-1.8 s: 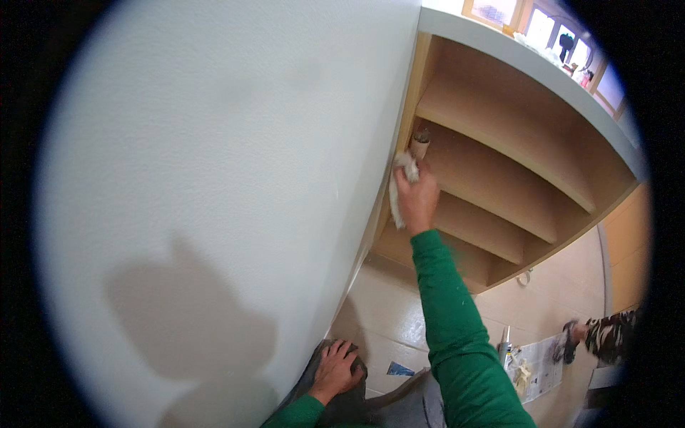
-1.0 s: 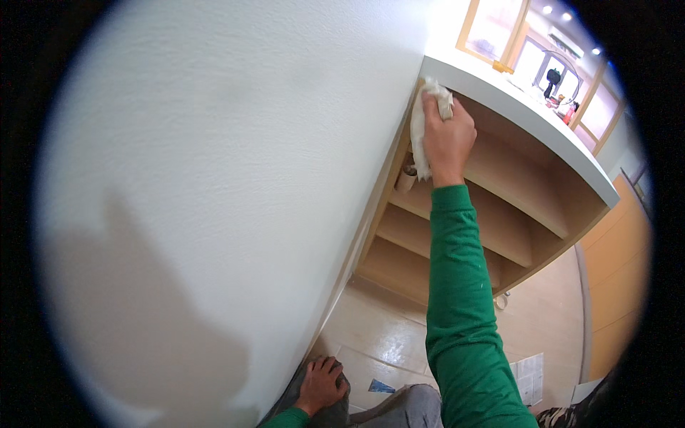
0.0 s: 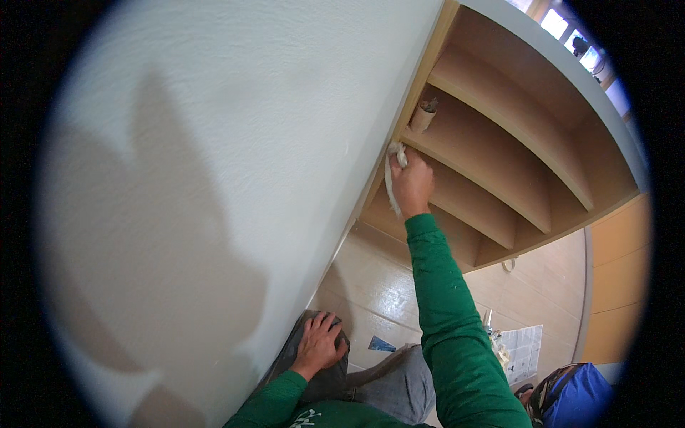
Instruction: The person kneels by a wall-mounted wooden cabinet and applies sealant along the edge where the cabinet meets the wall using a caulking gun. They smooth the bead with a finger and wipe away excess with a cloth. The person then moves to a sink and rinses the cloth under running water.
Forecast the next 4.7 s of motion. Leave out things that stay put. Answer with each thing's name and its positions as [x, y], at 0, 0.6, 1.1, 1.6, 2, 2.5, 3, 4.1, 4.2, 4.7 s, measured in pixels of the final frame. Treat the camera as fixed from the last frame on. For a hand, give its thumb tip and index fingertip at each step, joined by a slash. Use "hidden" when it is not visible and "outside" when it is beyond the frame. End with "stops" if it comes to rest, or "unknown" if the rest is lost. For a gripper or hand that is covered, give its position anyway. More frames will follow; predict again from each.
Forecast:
crumpled white cloth: [392, 173] [397, 202] [382, 339] [378, 349] [385, 352] stops
left hand: [343, 343]/[340, 326] [350, 349]/[346, 332] [341, 345]/[340, 325] [333, 348]/[331, 326] [335, 373]/[328, 348] [336, 372]/[329, 349] [337, 372]/[330, 350] [336, 371]/[329, 349] [335, 371]/[329, 349] [330, 371]/[326, 350]
right hand: [393, 156]/[403, 156] [395, 191]/[407, 188] [393, 336]/[398, 325] [394, 330]/[399, 327] [403, 220]/[404, 227] [390, 160]/[396, 169] [388, 167]/[398, 169] [384, 187]/[395, 172] [389, 183]/[397, 169] [378, 341]/[395, 339]

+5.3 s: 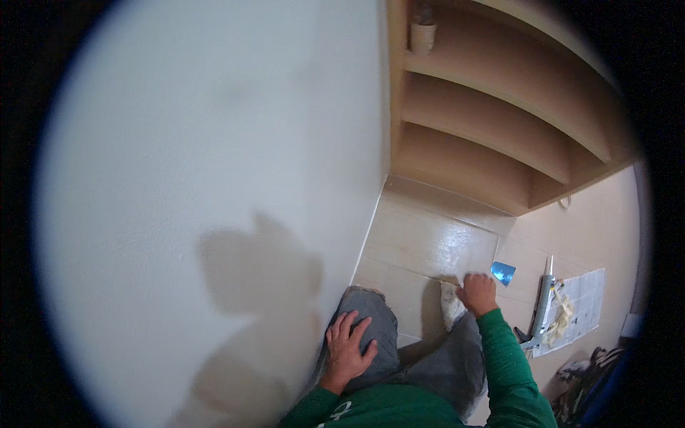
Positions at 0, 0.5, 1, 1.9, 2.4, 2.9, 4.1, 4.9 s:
right hand: [457, 284]/[466, 280] [396, 91]/[413, 105] [394, 98]/[411, 115] [393, 126]/[404, 138] [420, 268]/[435, 271] [444, 296]/[459, 294] outside [414, 111]/[395, 63]

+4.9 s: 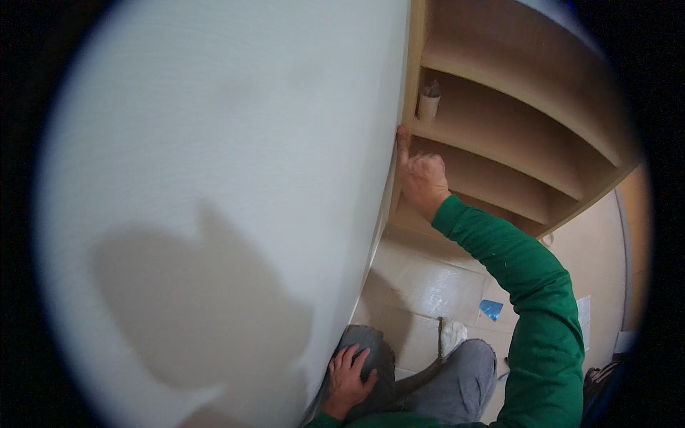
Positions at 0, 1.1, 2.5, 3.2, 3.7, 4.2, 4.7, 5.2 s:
crumpled white cloth: [453, 337] [455, 329] [418, 343] [418, 343] [418, 343] [418, 343] [433, 341] [444, 332]
right hand: [416, 172]/[404, 131] [430, 340]/[436, 320] [402, 200]/[422, 197] [393, 158]/[411, 169] [393, 181]/[405, 198] [392, 221]/[402, 228] [440, 339]/[459, 325] [464, 327]/[470, 321]

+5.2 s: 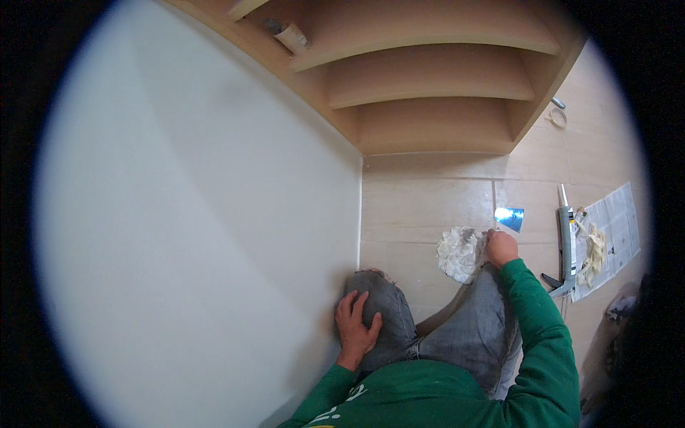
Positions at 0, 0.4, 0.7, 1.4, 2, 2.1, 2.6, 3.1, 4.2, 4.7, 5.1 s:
left hand: [378, 316]/[365, 294] [398, 221]/[373, 213] [382, 158]/[367, 163] [375, 157]/[376, 154] [365, 147]/[367, 144] [367, 147]/[367, 143] [356, 133]/[363, 131] [351, 125]/[350, 123] [338, 92]/[340, 88] [327, 68]/[328, 63] [310, 49]/[302, 56]
right hand: [484, 244]/[490, 236] [452, 265]/[455, 243] [446, 276]/[437, 258] [443, 281]/[435, 269] [437, 279]/[435, 270] [438, 278]/[435, 270] [439, 278]/[436, 268] [445, 276]/[437, 268] [456, 270]/[446, 261] [460, 268]/[453, 259] [461, 267]/[454, 259]

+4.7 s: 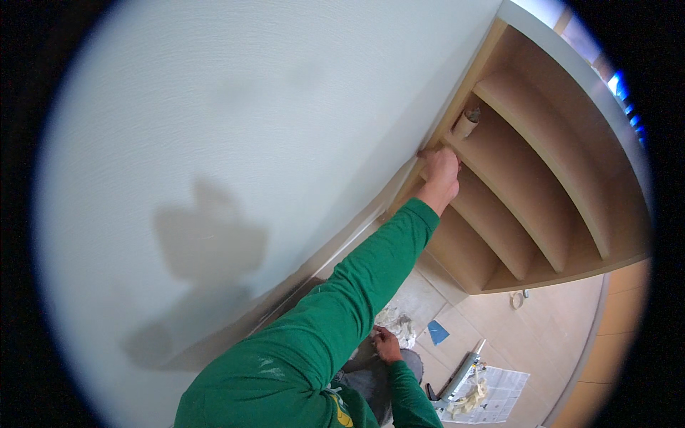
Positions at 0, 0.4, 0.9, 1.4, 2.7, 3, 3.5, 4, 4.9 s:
left hand: [449, 151]/[452, 149] [463, 138]/[449, 129] [386, 225]/[379, 217] [387, 211]/[389, 210] [413, 208]/[412, 209] [417, 199]/[417, 200] [427, 190]/[426, 189] [432, 167]/[434, 166] [450, 144]/[451, 140]
right hand: [376, 337]/[374, 327] [377, 337]/[375, 327] [367, 337]/[363, 328] [365, 340]/[361, 330] [369, 339]/[362, 329] [370, 339]/[362, 330] [371, 338]/[364, 329] [371, 339]/[368, 330] [374, 340]/[371, 330]

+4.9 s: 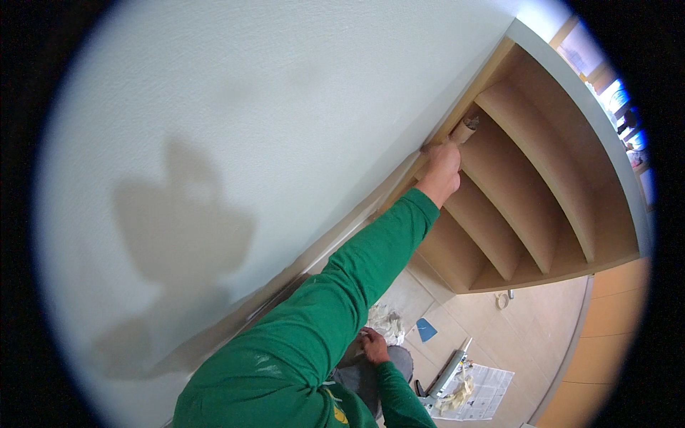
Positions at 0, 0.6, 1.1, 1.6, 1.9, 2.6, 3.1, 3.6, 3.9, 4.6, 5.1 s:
left hand: [451, 148]/[453, 146] [425, 187]/[426, 185] [428, 171]/[431, 169] [441, 161]/[444, 161] [449, 147]/[450, 146] [397, 322]/[410, 295] [359, 329]/[379, 318] [355, 317]/[360, 314] [353, 314]/[359, 309] [353, 306]/[354, 303] [362, 299]/[362, 281]
right hand: [364, 338]/[361, 328] [363, 337]/[359, 328] [363, 338]/[359, 328] [364, 341]/[359, 330] [363, 339]/[358, 331] [384, 341]/[395, 333] [373, 341]/[391, 333] [372, 335]/[390, 330] [372, 333]/[389, 328] [372, 330]/[389, 326] [381, 330]/[391, 326]

